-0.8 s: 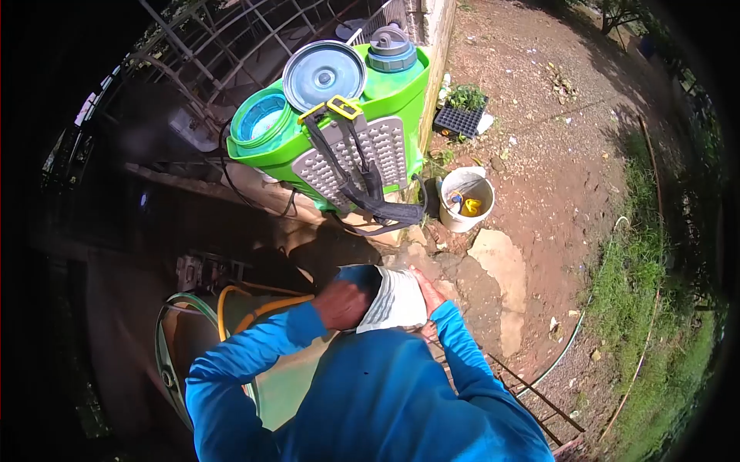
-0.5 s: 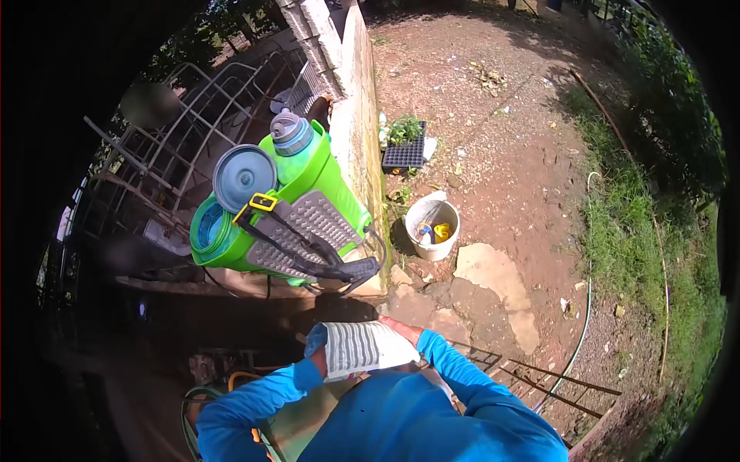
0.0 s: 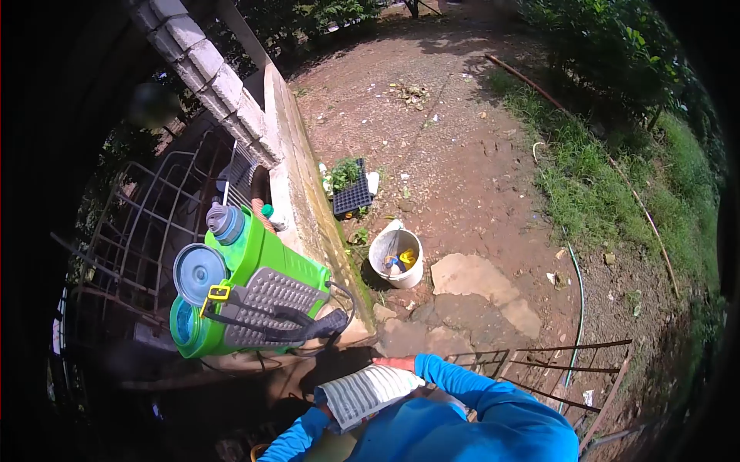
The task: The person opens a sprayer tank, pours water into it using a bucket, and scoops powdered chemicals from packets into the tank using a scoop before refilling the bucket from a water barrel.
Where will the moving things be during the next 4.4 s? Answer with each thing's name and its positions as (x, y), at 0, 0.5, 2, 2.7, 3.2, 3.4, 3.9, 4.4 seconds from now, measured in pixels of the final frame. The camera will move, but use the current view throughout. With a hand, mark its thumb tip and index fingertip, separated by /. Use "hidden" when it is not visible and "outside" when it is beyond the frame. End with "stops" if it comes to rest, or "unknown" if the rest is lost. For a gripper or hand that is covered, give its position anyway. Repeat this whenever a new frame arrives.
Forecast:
white powder packet with blue interior: (363, 394) (365, 390) (342, 379) (342, 369) (364, 363) (386, 349) (428, 319) (427, 300)
small blue scoop: hidden hidden (160, 345) (173, 337) (172, 336) (308, 326) hidden hidden
left hand: (335, 385)/(347, 383) (333, 378)/(348, 379) (156, 371)/(161, 356) (180, 367)/(167, 342) (172, 364)/(168, 348) (286, 345)/(290, 334) (392, 300)/(386, 299) (416, 301)/(411, 308)
right hand: (376, 360)/(371, 370) (376, 353)/(372, 366) (346, 351)/(337, 367) (351, 348)/(337, 362) (381, 333)/(369, 344) (403, 313)/(391, 326) (447, 292)/(435, 306) (463, 293)/(464, 307)

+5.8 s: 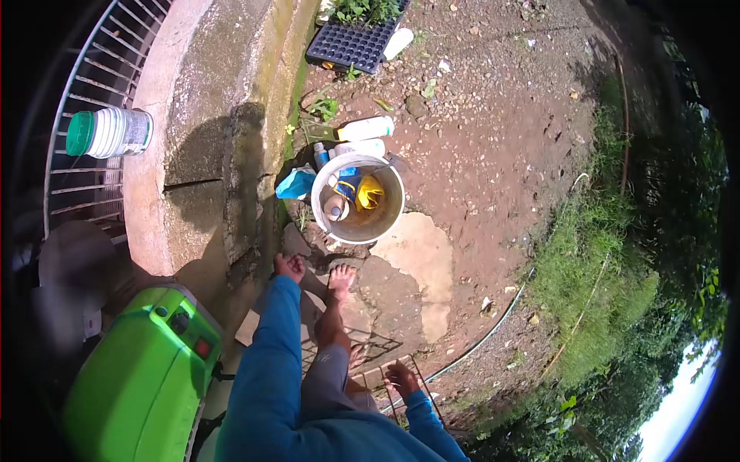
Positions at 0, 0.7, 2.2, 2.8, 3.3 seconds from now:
white bucket with printed label: (79, 275) hidden (75, 279) (80, 396) outside
left hand: (275, 249)/(294, 251) (296, 380)/(298, 376) (63, 343)/(60, 340) unknown
right hand: (398, 360)/(387, 364) (394, 407)/(379, 402) unknown

